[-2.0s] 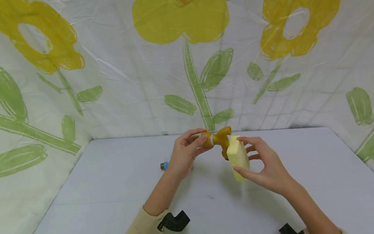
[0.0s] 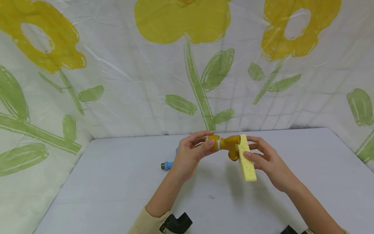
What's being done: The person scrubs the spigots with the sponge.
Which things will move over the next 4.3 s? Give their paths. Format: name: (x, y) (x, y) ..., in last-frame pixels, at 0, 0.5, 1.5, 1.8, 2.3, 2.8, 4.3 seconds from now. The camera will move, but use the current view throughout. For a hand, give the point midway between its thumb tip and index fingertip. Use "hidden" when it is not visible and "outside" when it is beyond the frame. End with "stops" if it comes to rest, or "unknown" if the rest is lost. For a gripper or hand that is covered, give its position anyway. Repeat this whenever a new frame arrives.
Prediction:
yellow spigot: (227, 144) (230, 155) (232, 166) (234, 168) (234, 169) (235, 170) (232, 166)
yellow sponge: (247, 158) (247, 161) (242, 160) (243, 158) (244, 158) (245, 155) (251, 148)
left hand: (213, 139) (217, 145) (224, 152) (225, 154) (226, 155) (227, 153) (231, 156)
right hand: (242, 146) (240, 148) (237, 147) (239, 147) (240, 146) (241, 144) (252, 137)

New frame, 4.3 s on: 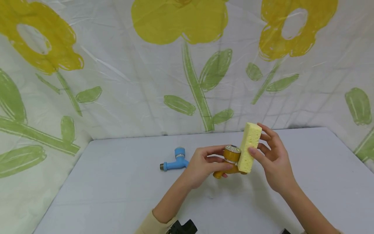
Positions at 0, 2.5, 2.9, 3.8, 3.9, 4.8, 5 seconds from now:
yellow spigot: (230, 166) (226, 160) (225, 166) (226, 169) (225, 167) (221, 160) (221, 160)
yellow sponge: (250, 148) hidden (262, 168) (262, 173) (261, 172) (254, 166) (255, 162)
left hand: (229, 156) (221, 158) (222, 159) (222, 164) (222, 163) (220, 156) (221, 155)

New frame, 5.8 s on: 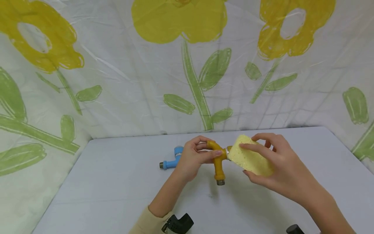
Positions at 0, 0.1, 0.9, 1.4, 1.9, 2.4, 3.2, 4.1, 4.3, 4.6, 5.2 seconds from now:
yellow sponge: (251, 156) (250, 155) (248, 155) (256, 156) (246, 154) (252, 153) (245, 150) (249, 151) stops
right hand: (242, 160) (241, 159) (247, 152) (245, 146) (244, 152) (246, 144) (245, 149) (246, 144) (248, 142) (247, 142) (245, 140)

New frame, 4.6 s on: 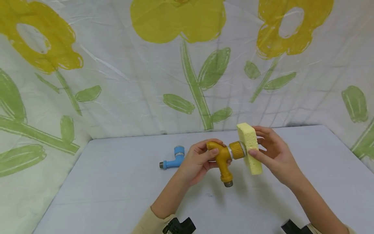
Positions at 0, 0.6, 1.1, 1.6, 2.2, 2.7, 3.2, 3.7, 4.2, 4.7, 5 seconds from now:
yellow spigot: (224, 155) (227, 158) (229, 153) (228, 148) (229, 149) (228, 154) (226, 157) (226, 157) (228, 158) (228, 159) (224, 162)
yellow sponge: (250, 148) (248, 148) (252, 146) (260, 142) (266, 139) (267, 139) (266, 140) (266, 141) (266, 141) (263, 142) (256, 144)
left hand: (220, 146) (219, 153) (220, 152) (225, 150) (229, 152) (229, 157) (228, 157) (227, 155) (226, 154) (225, 153) (219, 148)
right hand: (246, 141) (244, 139) (250, 137) (256, 132) (264, 130) (265, 131) (264, 132) (263, 132) (264, 132) (260, 133) (252, 135)

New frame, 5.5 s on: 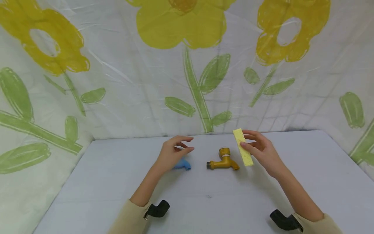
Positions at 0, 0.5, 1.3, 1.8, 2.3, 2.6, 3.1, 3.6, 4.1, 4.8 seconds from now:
blue spigot: (182, 164) (182, 164) (179, 162) (180, 162) (183, 159) (185, 154) (191, 150) (197, 146) stops
yellow sponge: (243, 147) (227, 146) (221, 149) (224, 148) (224, 148) (223, 149) (221, 150) (221, 150) (219, 148) (217, 145)
left hand: (191, 144) (171, 152) (173, 165) (172, 163) (172, 161) (173, 158) (178, 156) (184, 152) (187, 152) (187, 148)
right hand: (239, 138) (223, 136) (216, 140) (220, 139) (220, 139) (218, 139) (216, 141) (213, 142) (211, 145) (211, 146)

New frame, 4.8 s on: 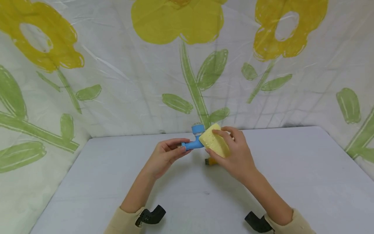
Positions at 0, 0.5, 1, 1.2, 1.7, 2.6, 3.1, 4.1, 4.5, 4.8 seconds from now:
blue spigot: (197, 142) (199, 143) (204, 147) (203, 148) (201, 150) (197, 140) (197, 138) (197, 135) stops
yellow sponge: (215, 142) (217, 139) (220, 137) (216, 140) (215, 141) (211, 144) (209, 146) (208, 147) (207, 150) (207, 150)
left hand: (185, 145) (188, 148) (193, 153) (192, 153) (192, 152) (191, 148) (191, 148) (190, 146) (188, 140) (184, 136)
right hand: (208, 143) (210, 141) (213, 139) (211, 141) (210, 144) (207, 145) (205, 148) (202, 151) stops

